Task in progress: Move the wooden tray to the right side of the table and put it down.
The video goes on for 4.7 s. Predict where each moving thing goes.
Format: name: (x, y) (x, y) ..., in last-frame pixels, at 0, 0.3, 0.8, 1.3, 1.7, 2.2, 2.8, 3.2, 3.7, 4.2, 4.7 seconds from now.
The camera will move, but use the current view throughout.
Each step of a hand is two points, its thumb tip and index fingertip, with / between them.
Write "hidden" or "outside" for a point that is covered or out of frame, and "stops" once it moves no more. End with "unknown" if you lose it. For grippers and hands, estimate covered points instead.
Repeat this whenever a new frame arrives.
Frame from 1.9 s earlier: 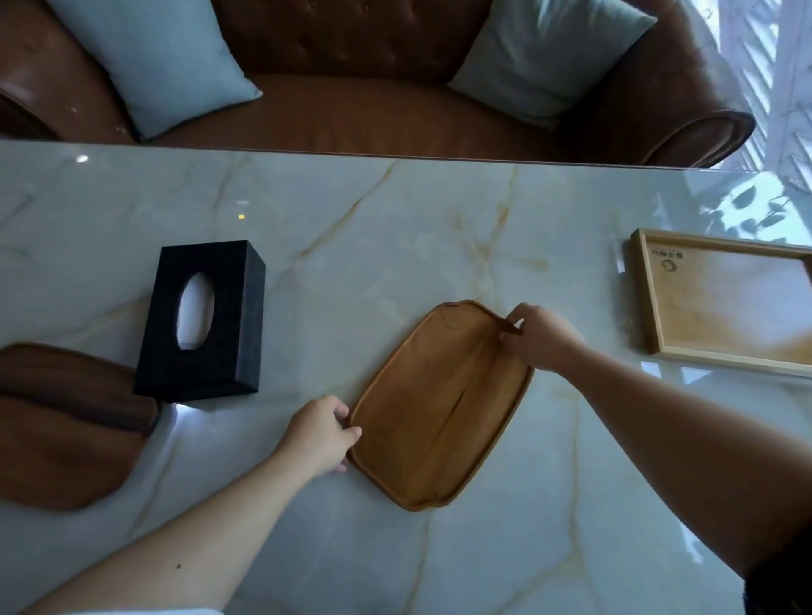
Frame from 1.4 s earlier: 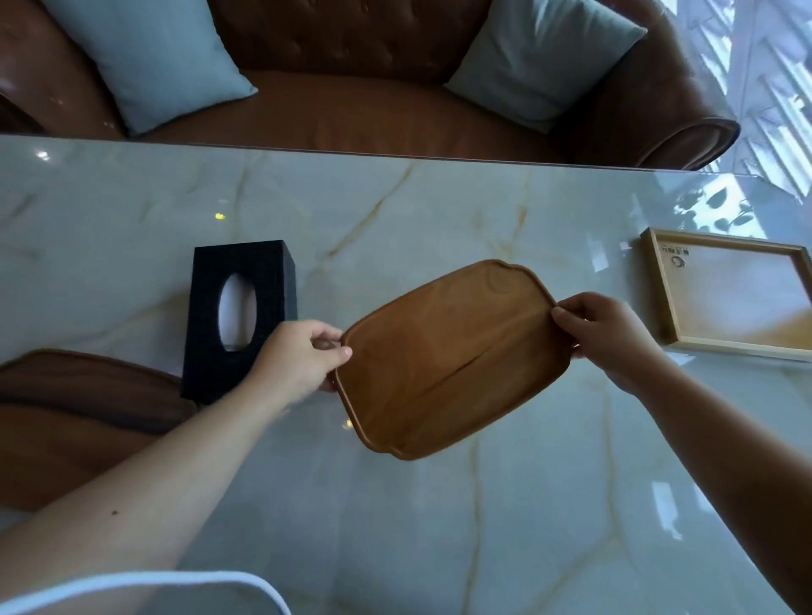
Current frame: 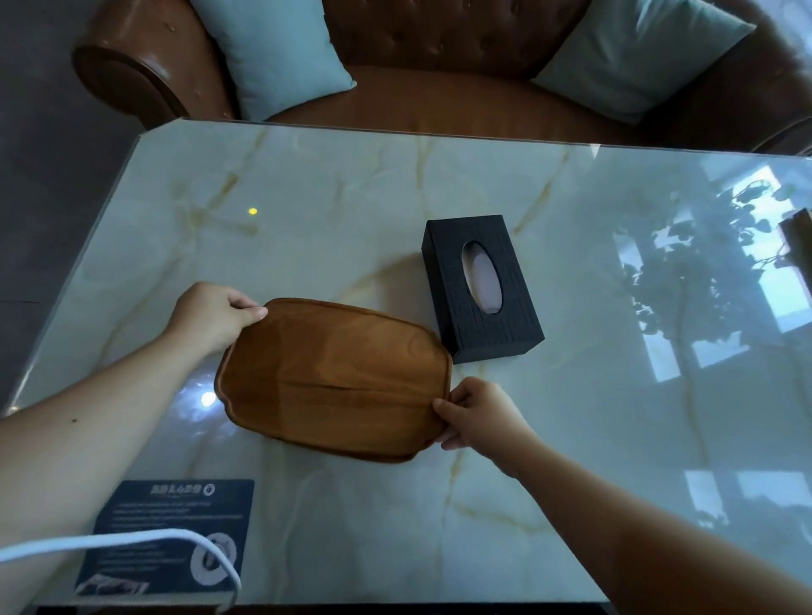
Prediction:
light brown scalloped wooden tray: (335, 379) (338, 385) (340, 389) (348, 390) (348, 399) (494, 334) (730, 346) (811, 375) outside outside outside
left hand: (267, 310)/(260, 312) (277, 317)/(269, 319) (275, 316)/(272, 317) (252, 353)/(241, 375) (241, 356)/(224, 383) (410, 270)/(390, 299) (716, 300)/(699, 310) (793, 338)/(771, 352) outside outside outside
right hand: (436, 402)/(449, 407) (433, 413)/(447, 422) (429, 423)/(448, 428) (434, 394)/(447, 418) (458, 403)/(474, 434) (643, 353)/(659, 387) outside outside outside outside outside

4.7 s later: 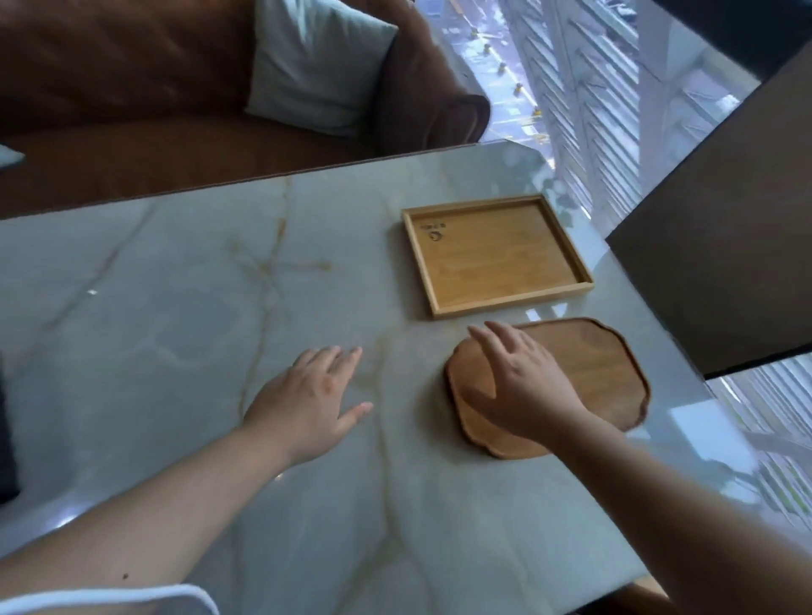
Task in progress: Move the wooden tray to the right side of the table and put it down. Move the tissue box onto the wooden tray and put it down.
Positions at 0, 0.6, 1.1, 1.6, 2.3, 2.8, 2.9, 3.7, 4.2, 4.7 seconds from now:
black tissue box: (6, 450) (6, 450) (6, 450) outside outside outside outside outside (117, 402) (368, 292)
left hand: (372, 402)/(354, 350) outside outside outside outside outside outside outside (50, 494)/(22, 383) (330, 351)/(297, 261)
right hand: (458, 387)/(471, 323) (123, 445)/(123, 357) outside outside (13, 435)/(59, 435) (12, 457)/(62, 464) outside/(66, 452) (11, 519)/outside (192, 441)/(147, 332) (419, 332)/(388, 233)

